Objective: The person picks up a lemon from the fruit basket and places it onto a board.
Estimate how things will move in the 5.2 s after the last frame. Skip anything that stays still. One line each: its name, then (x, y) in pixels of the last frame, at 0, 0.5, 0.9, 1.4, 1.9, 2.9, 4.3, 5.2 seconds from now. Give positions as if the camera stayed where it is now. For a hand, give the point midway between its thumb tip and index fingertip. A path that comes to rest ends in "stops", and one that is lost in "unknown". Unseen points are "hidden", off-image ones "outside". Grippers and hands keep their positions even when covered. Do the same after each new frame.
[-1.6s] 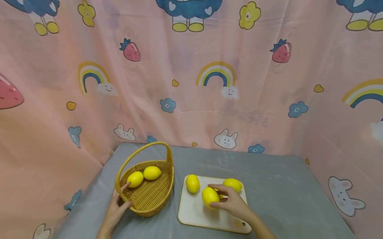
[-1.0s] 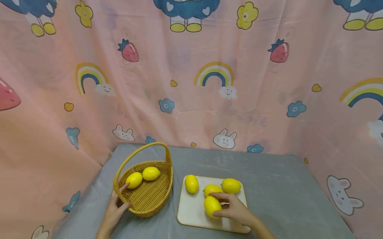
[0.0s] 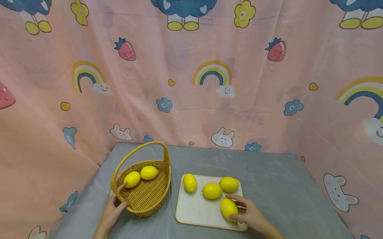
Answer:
yellow lemon: (229, 209) (232, 208) (234, 207) (238, 203) stops
right hand: (232, 202) (234, 201) (235, 200) (236, 199) (240, 196) (214, 178) (151, 169) (141, 167)

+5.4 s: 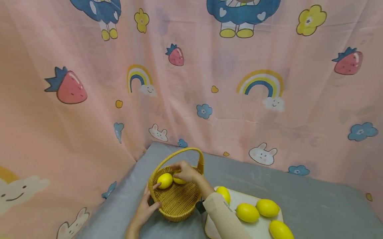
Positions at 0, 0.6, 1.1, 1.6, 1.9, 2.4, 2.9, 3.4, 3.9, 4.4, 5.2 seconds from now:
yellow lemon: (180, 179) (181, 179) (181, 182) (181, 186) (180, 187) (188, 186) (207, 192) (230, 207) (251, 228) outside outside
right hand: (177, 171) (182, 174) (182, 179) (183, 184) (183, 184) (190, 183) (209, 188) (232, 202) (254, 222) (267, 235) (265, 238)

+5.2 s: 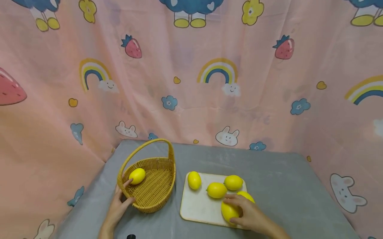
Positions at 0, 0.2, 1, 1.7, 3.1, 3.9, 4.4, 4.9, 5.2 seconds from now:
yellow lemon: (137, 176) (137, 176) (137, 176) (137, 176) (131, 174) (146, 192) (148, 189) (173, 188) (190, 198)
right hand: (230, 209) (230, 209) (198, 182) (158, 167) (131, 174) (147, 194) (147, 187) (173, 188) (189, 198)

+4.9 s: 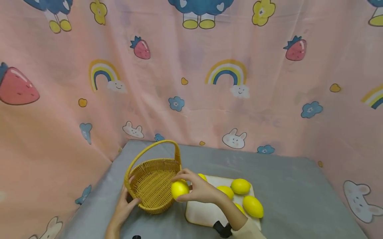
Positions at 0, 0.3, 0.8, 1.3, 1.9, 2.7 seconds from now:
yellow lemon: (180, 190) (196, 201) (210, 213) stops
right hand: (179, 190) (195, 201) (209, 213) (208, 214) (208, 214) (211, 206)

